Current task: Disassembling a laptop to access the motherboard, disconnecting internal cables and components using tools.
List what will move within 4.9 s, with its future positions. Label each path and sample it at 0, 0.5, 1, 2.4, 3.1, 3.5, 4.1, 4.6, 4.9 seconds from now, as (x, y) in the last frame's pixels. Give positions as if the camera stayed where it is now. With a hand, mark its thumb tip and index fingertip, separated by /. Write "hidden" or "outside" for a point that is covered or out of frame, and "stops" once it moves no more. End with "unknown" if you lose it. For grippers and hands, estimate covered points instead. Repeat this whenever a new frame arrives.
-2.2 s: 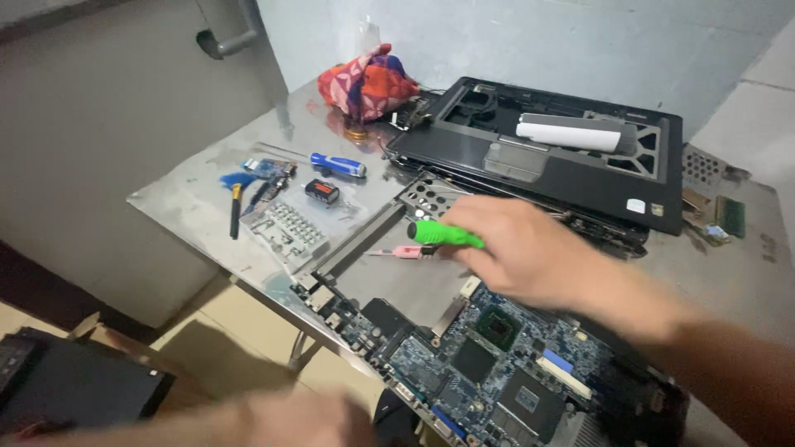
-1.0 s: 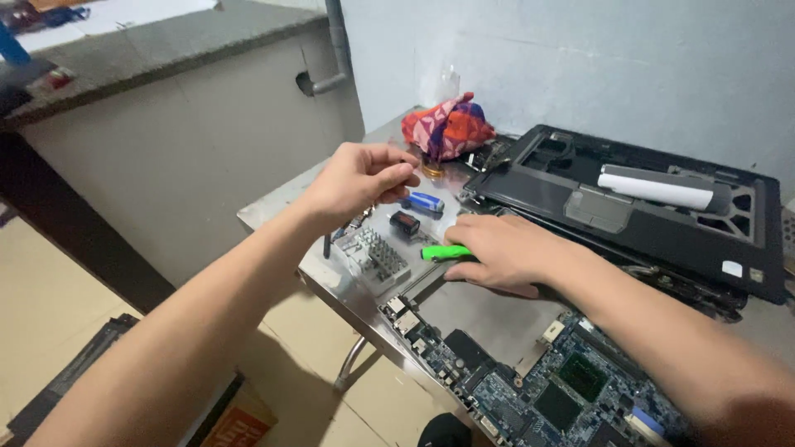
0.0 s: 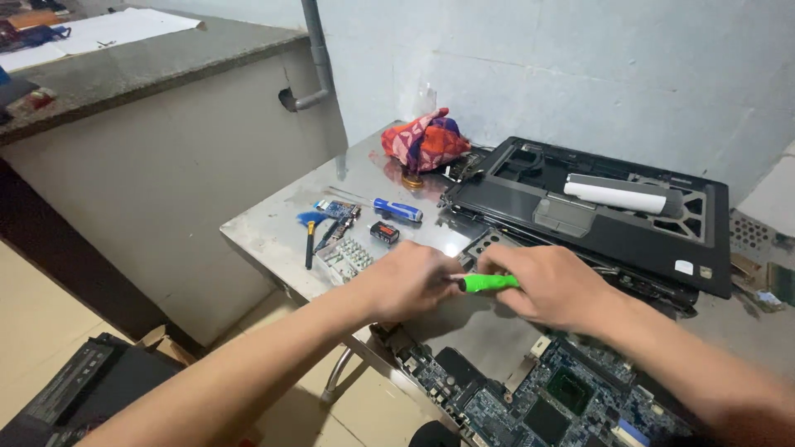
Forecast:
green-handled screwdriver: (492, 283) (515, 275) (548, 254) (604, 248) (579, 262) (544, 246) (554, 257) (561, 280) (544, 261)
pink-handled craft knife: (462, 284) (491, 269) (517, 284) (556, 323) (547, 343) (517, 320) (520, 335) (518, 340) hidden
left hand: (457, 293)/(458, 287) (469, 256)/(457, 262) (488, 255)/(488, 244) (491, 258)/(490, 255) (501, 275)/(481, 275) (479, 277)/(462, 276) (496, 265)/(497, 278) (475, 245)/(481, 264) (481, 245)/(473, 276)
right hand: (493, 297)/(486, 281) (492, 282)/(492, 307) (508, 243)/(503, 292) (537, 244)/(527, 267) (516, 259)/(511, 281) (512, 256)/(486, 270) (524, 275)/(506, 311) (553, 281)/(482, 308) (561, 233)/(522, 294)

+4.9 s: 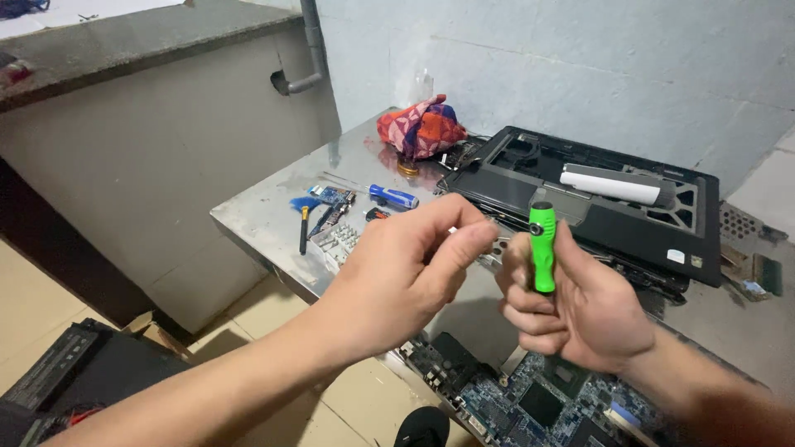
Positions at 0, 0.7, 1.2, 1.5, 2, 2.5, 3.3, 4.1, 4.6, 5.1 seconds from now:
green-handled screwdriver: (543, 248) (520, 270) (522, 308) (528, 278) (522, 263) (515, 266) (511, 262) (517, 270) (529, 214) (532, 201)
pink-handled craft knife: hidden hidden hidden (476, 302) (479, 296) (480, 303) (479, 301) (483, 316) (469, 247) (419, 211)
left hand: (484, 229)/(475, 261) (493, 269)/(472, 312) (497, 279)/(458, 350) (470, 227)/(480, 323) (460, 290)/(471, 302) (473, 319)/(463, 319) (473, 326)/(463, 331) (478, 329)/(471, 329) (463, 269)/(448, 272) (420, 228)/(400, 213)
right hand: (561, 221)/(521, 281) (529, 266)/(522, 318) (502, 336)/(487, 353) (505, 316)/(500, 324) (541, 279)/(530, 285) (557, 273)/(542, 267) (548, 274)/(537, 255) (483, 297)/(534, 282) (504, 232)/(522, 235) (512, 210)/(513, 217)

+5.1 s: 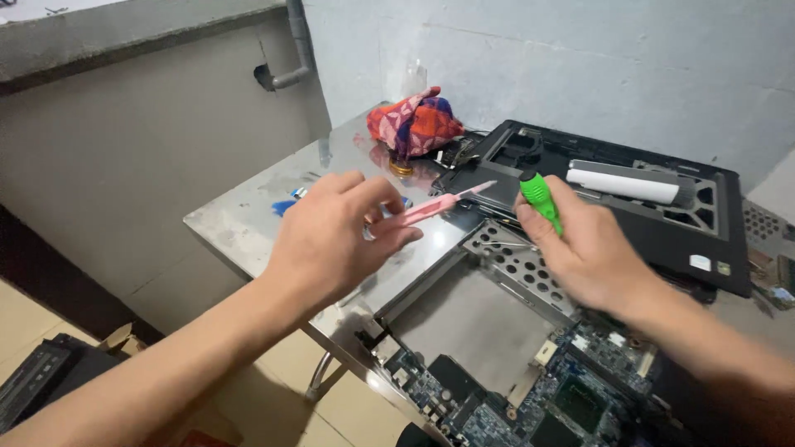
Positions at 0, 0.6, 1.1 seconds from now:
green-handled screwdriver: (540, 201) (439, 280) (441, 275)
pink-handled craft knife: (415, 215) (370, 240) (364, 233)
laptop base frame with motherboard: (565, 379) (558, 369) (544, 348)
left hand: (416, 234)/(392, 217) (372, 243)/(352, 248) (359, 241)/(346, 237)
right hand: (519, 213)/(519, 219) (443, 291)/(428, 272) (465, 262)/(431, 243)

